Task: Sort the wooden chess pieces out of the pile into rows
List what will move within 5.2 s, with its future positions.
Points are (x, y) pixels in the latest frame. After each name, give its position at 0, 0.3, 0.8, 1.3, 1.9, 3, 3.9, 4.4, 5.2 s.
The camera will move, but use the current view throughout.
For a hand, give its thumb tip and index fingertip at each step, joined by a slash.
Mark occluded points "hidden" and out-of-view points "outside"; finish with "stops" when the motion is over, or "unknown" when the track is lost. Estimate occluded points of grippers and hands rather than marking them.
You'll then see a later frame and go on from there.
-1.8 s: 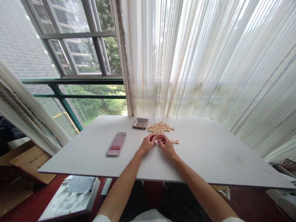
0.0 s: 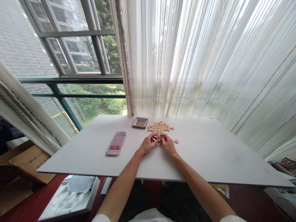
round wooden chess piece: (159, 139) (158, 137) (157, 137) (156, 137) (156, 137) (156, 137) (167, 135) (167, 137) (166, 137)
left hand: (159, 141)/(159, 136) (159, 139)/(158, 135) (158, 137)/(157, 135) (158, 137)/(156, 137) (155, 136)/(156, 136) (155, 136)/(157, 136) (156, 137)/(156, 136) stops
right hand: (162, 136)/(160, 136) (160, 137)/(159, 136) (158, 139)/(158, 135) (157, 140)/(156, 137) (157, 139)/(157, 136) (157, 139)/(158, 139) (168, 135)/(168, 135) (167, 136)/(169, 137) (170, 126)/(169, 124)

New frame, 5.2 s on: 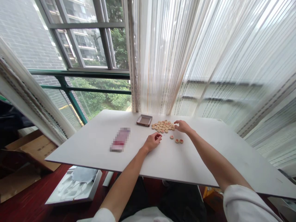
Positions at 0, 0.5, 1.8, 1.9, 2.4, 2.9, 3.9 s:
right hand: (175, 126)/(174, 123) (174, 131)/(173, 127) (175, 127)/(172, 125) (174, 127)/(173, 126) (174, 121)/(172, 120) (173, 128)/(170, 126) (164, 140)/(163, 136)

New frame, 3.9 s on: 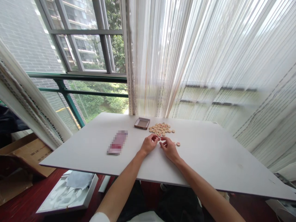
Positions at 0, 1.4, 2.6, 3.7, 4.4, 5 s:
round wooden chess piece: (173, 131) (173, 131) (168, 132) (158, 140) (160, 141) (170, 130)
left hand: (159, 138)/(159, 138) (158, 138)/(157, 137) (156, 138)/(156, 139) (159, 142)/(158, 141) (152, 134)/(151, 133) (150, 135)/(149, 136)
right hand: (161, 142)/(160, 139) (161, 143)/(160, 139) (169, 133)/(166, 132) (159, 143)/(157, 139) (160, 141)/(159, 139) (168, 130)/(169, 129)

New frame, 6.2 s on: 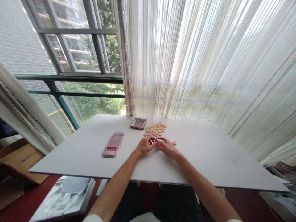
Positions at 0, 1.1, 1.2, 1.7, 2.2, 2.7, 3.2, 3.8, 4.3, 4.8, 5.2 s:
right hand: (159, 140)/(157, 138) (157, 143)/(156, 140) (158, 143)/(156, 140) (157, 143)/(157, 141) (158, 141)/(158, 142) (159, 142)/(157, 140) (157, 144)/(156, 141) (155, 145)/(155, 142) (156, 144)/(156, 140) stops

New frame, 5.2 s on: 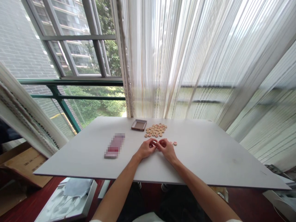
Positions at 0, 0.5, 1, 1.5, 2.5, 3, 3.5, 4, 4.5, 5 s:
left hand: (158, 146)/(158, 142) (158, 146)/(158, 142) (157, 145)/(158, 141) (157, 144)/(157, 143) (156, 143)/(157, 142) (157, 146)/(157, 143) (156, 143)/(157, 142) (157, 143)/(157, 141) (158, 144)/(156, 144) (155, 140)/(156, 147)

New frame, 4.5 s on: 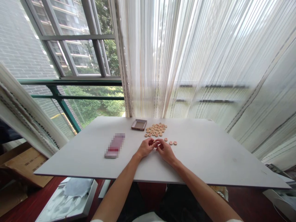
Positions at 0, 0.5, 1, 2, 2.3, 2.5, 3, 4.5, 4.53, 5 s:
round wooden chess piece: (155, 142) (155, 143) (153, 144) (177, 138) (175, 146) (173, 148) (168, 149) stops
right hand: (157, 146)/(155, 141) (156, 146)/(155, 141) (154, 149)/(154, 144) (175, 140)/(176, 135) (176, 147)/(177, 146) (173, 149)/(175, 150) (170, 151)/(169, 150) (177, 130)/(173, 128) (175, 128)/(172, 126) (162, 125)/(159, 122)

